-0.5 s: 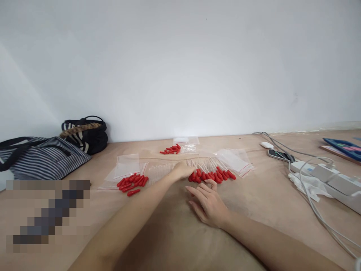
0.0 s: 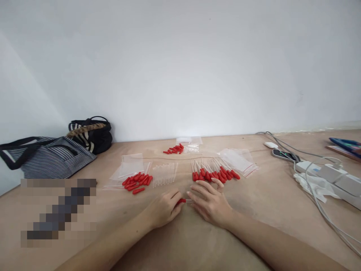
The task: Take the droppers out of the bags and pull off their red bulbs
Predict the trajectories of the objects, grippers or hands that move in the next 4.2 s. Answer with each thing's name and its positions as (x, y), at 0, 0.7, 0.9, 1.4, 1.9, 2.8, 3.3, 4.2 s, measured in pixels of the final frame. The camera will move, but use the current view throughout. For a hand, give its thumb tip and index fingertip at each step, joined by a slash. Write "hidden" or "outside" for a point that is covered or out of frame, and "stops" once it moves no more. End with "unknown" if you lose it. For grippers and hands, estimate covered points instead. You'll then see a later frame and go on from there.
clear glass dropper tube: (191, 200) (193, 205) (193, 205) (197, 195) (194, 192) (193, 200) (176, 175) hidden
red rubber bulb: (182, 201) (186, 204) (186, 204) (172, 193) (129, 184) hidden hidden hidden
left hand: (180, 203)/(182, 205) (185, 203)/(186, 207) (184, 203)/(187, 207) (171, 195)/(175, 194) (137, 184)/(138, 183) (187, 201)/(191, 202) (179, 162)/(181, 159) (199, 173)/(193, 178)
right hand: (193, 202)/(188, 196) (195, 203)/(196, 207) (196, 203)/(197, 208) (201, 197)/(198, 198) (202, 199)/(194, 192) (197, 200)/(194, 202) (195, 202)/(192, 193) (197, 201)/(191, 195)

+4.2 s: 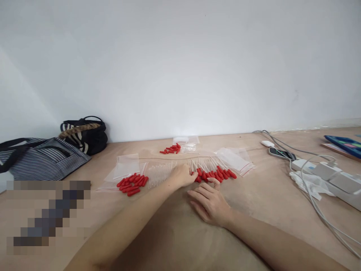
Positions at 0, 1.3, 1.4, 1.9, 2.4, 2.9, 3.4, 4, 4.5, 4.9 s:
clear glass dropper tube: (192, 166) hidden hidden (188, 204) (189, 198) (190, 194) (187, 198) (179, 188) (180, 176) (180, 171)
red rubber bulb: (193, 175) (183, 204) (184, 204) (182, 204) (168, 197) (122, 184) hidden hidden hidden hidden
left hand: (195, 173)/(189, 179) (184, 205)/(186, 198) (184, 203)/(187, 197) (183, 203)/(183, 205) (167, 197)/(171, 196) (127, 183)/(127, 177) (169, 199)/(172, 194) (168, 189)/(172, 189) (175, 163)/(176, 161) (186, 159)/(185, 155)
right hand: (193, 202)/(188, 196) (192, 200)/(188, 200) (193, 200)/(191, 201) (193, 201)/(194, 206) (196, 198)/(193, 199) (197, 196)/(191, 193) (195, 198)/(188, 197) (194, 198)/(189, 189) stops

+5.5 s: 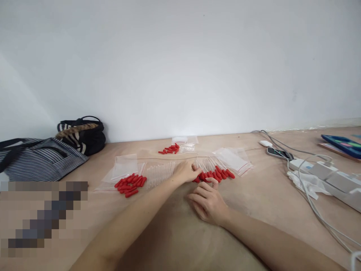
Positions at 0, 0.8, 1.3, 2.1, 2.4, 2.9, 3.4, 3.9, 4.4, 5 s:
clear glass dropper tube: (186, 168) (182, 169) (185, 205) (188, 200) (186, 196) (185, 196) (185, 197) (179, 174) (178, 171) (176, 172)
red rubber bulb: (184, 176) (176, 176) (178, 206) (162, 196) (124, 180) (118, 184) hidden hidden hidden hidden
red rubber bulb: hidden hidden hidden hidden hidden hidden (189, 178) (189, 178) (189, 178) (183, 190)
left hand: (201, 171)/(195, 174) (174, 177)/(173, 182) (176, 206)/(177, 208) (160, 196)/(165, 194) (129, 178)/(131, 174) (129, 183)/(129, 181) (185, 197)/(186, 196) (177, 162)/(177, 156) (180, 163)/(182, 161) (189, 173)/(186, 180)
right hand: (193, 201)/(188, 199) (195, 198)/(189, 197) (187, 205)/(185, 201) (195, 201)/(193, 201) (197, 202)/(189, 196) (196, 202)/(188, 196) (195, 202)/(187, 194) (196, 199)/(190, 187) (195, 202)/(189, 196) (196, 203)/(192, 203)

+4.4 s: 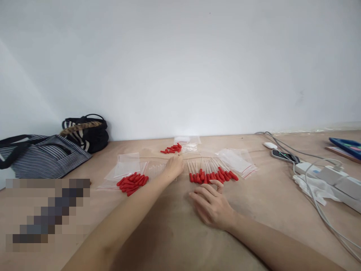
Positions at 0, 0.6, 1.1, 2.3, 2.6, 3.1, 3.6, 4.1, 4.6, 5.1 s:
clear glass dropper tube: (190, 168) (189, 168) (185, 201) (187, 208) (192, 202) (189, 196) (189, 194) (188, 192) (185, 176) (184, 169)
red rubber bulb: (191, 178) (185, 190) (179, 202) (179, 208) (167, 198) (122, 173) hidden hidden hidden hidden
left hand: (183, 163)/(184, 161) (191, 174)/(188, 180) (177, 203)/(176, 208) (175, 206)/(177, 211) (164, 201)/(169, 203) (119, 176)/(119, 170) (119, 175)/(116, 176) (186, 193)/(185, 191) (183, 163)/(181, 159) (185, 163)/(187, 162)
right hand: (197, 203)/(191, 197) (198, 204)/(194, 204) (190, 206)/(186, 198) (192, 207)/(193, 210) (198, 205)/(198, 207) (197, 201)/(191, 197) (198, 202)/(191, 196) (198, 200)/(188, 192) (194, 202)/(190, 187) (194, 202)/(189, 199)

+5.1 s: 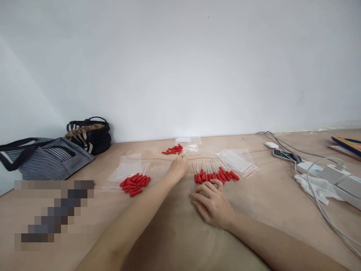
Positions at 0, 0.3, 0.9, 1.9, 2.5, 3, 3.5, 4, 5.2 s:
clear glass dropper tube: (195, 169) (194, 167) (188, 178) (188, 205) (191, 187) (182, 172) (181, 173) hidden (182, 172)
red rubber bulb: (196, 178) (191, 179) (182, 181) (182, 204) (168, 194) (131, 190) (123, 179) (118, 190) (121, 194)
left hand: (187, 163)/(188, 162) (200, 176)/(196, 181) (182, 182)/(181, 187) (177, 203)/(185, 204) (162, 196)/(172, 191) (139, 190)/(140, 186) (122, 181)/(119, 180) (116, 191)/(118, 190) (179, 194)/(179, 196)
right hand: (196, 202)/(191, 198) (195, 202)/(192, 201) (199, 200)/(195, 198) (193, 204)/(190, 204) (200, 195)/(193, 190) (188, 173)/(184, 170) (185, 174)/(183, 172) (184, 176)/(180, 175) (194, 179)/(197, 180)

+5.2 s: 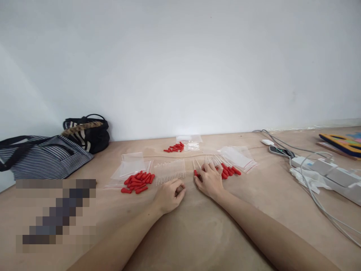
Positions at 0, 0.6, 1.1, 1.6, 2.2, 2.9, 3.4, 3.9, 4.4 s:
clear glass dropper tube: (194, 165) (186, 180) (189, 193) (191, 193) (192, 174) (185, 168) stops
red rubber bulb: (196, 174) (185, 191) (182, 198) (186, 193) (171, 186) (129, 180) (126, 178) hidden hidden
left hand: (183, 190)/(184, 191) (188, 193)/(184, 192) (178, 199)/(179, 201) (185, 194)/(184, 197) (169, 186)/(174, 186) (136, 178)/(135, 176) (126, 180)/(126, 178) (127, 178)/(126, 178) (148, 180)/(149, 179)
right hand: (197, 175)/(199, 176) (194, 191)/(195, 191) (191, 191)/(185, 190) (194, 191)/(190, 193) (203, 183)/(193, 174) (188, 175)/(182, 167) (191, 187)/(183, 180) (207, 176)/(209, 172) (206, 176)/(204, 173)

